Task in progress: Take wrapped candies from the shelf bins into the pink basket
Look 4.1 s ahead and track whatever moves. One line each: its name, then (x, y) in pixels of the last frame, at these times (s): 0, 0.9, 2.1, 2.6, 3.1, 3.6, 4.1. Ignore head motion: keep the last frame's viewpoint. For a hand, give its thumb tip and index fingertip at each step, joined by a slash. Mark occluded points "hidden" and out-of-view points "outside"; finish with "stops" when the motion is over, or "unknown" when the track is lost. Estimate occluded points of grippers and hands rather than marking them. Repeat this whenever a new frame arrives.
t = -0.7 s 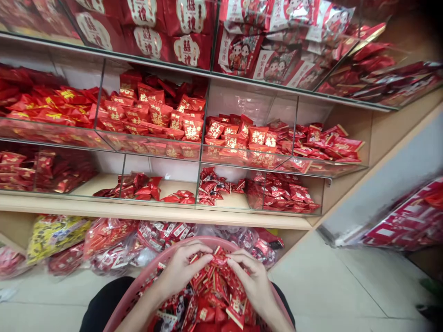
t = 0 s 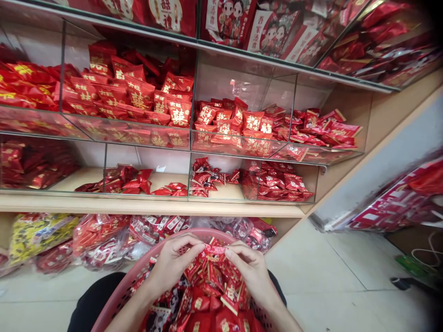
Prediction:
pink plastic basket: (190, 304) (190, 304) hidden hidden hidden (192, 295) (192, 295)
red wrapped candy: hidden hidden hidden (319, 123) (336, 129) (215, 230) (210, 241)
left hand: (204, 246)/(204, 254) (216, 265)/(214, 265) unknown
right hand: (229, 252)/(223, 253) (246, 237)/(244, 227) (285, 190)/(281, 183) (313, 121)/(307, 121) (352, 121)/(342, 123) (229, 230)/(229, 232) (224, 242)/(224, 248)

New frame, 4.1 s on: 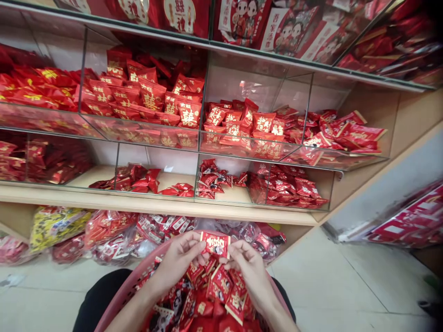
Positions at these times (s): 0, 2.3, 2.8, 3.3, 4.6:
pink plastic basket: (195, 306) hidden hidden (214, 262) (204, 313)
red wrapped candy: hidden hidden hidden (318, 133) (212, 251)
right hand: (230, 246)/(229, 252) (314, 170)/(300, 166) (325, 131)/(321, 128) (325, 125)/(323, 122) (229, 263)/(217, 264)

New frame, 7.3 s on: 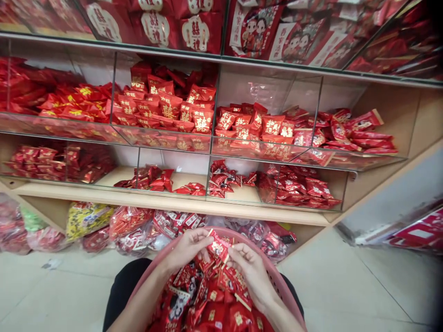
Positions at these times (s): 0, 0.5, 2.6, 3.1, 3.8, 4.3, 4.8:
pink plastic basket: (211, 302) (211, 302) hidden hidden (218, 275) (209, 294) (209, 294)
red wrapped candy: hidden hidden (358, 133) (373, 132) (327, 167) (213, 240) (196, 236)
left hand: (215, 238)/(212, 244) (210, 250)/(201, 257) unknown
right hand: (232, 248)/(230, 252) (248, 246)/(245, 243) (360, 144)/(352, 146) (362, 132)/(358, 136) (330, 184)/(326, 180) (221, 245)/(218, 246) (233, 245)/(229, 246)

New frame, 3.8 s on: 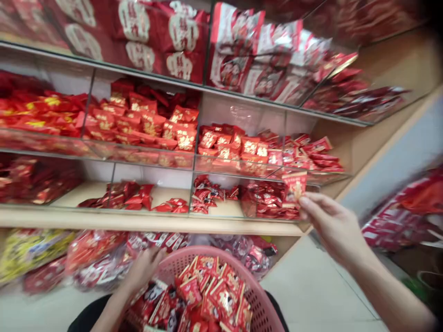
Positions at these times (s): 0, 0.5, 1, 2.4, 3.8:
pink plastic basket: (201, 304) outside outside (205, 270) (189, 331)
red wrapped candy: (294, 186) (195, 264) (177, 261) hidden hidden
red wrapped candy: hidden hidden hidden (304, 158) (194, 271)
left hand: (165, 249)/(165, 258) (191, 260)/(194, 258) (178, 257)/(176, 258) (163, 244)/(164, 243) (187, 262)/(185, 266)
right hand: (298, 201)/(295, 197) (203, 269)/(200, 271) (216, 267)/(212, 268) (302, 157)/(311, 167) (212, 270)/(210, 272)

